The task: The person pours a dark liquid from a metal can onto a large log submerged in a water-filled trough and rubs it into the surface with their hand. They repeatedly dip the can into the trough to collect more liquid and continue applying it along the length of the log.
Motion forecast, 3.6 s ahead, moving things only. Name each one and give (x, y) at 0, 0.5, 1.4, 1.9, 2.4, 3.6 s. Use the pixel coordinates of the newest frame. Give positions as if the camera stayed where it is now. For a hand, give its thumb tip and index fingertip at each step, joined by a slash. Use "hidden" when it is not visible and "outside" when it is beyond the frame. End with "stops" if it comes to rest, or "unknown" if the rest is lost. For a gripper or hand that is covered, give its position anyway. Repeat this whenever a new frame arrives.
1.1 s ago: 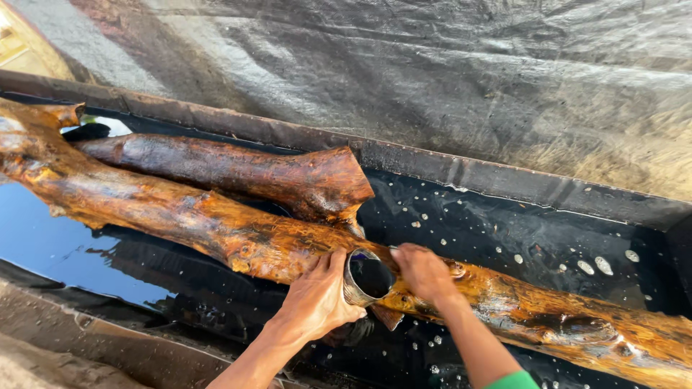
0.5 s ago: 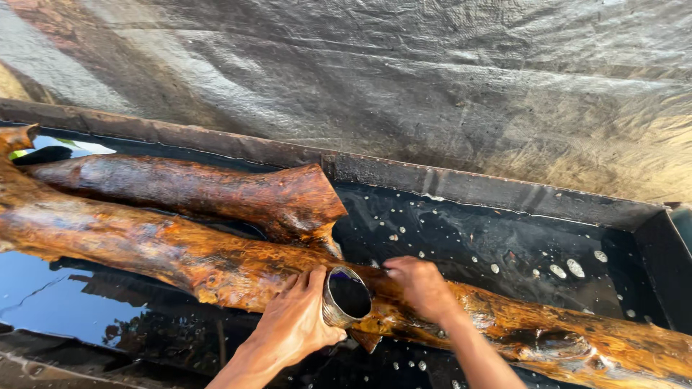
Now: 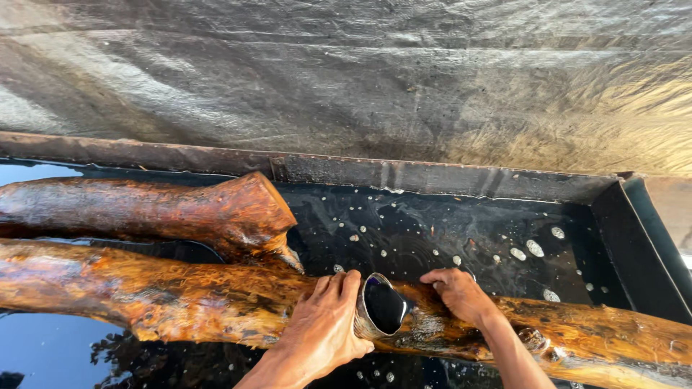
right hand: (436, 284)/(424, 278) (427, 287)/(419, 283) (421, 285)/(422, 284) (430, 288)/(425, 281) (425, 279)/(425, 278) (428, 286)/(427, 283)

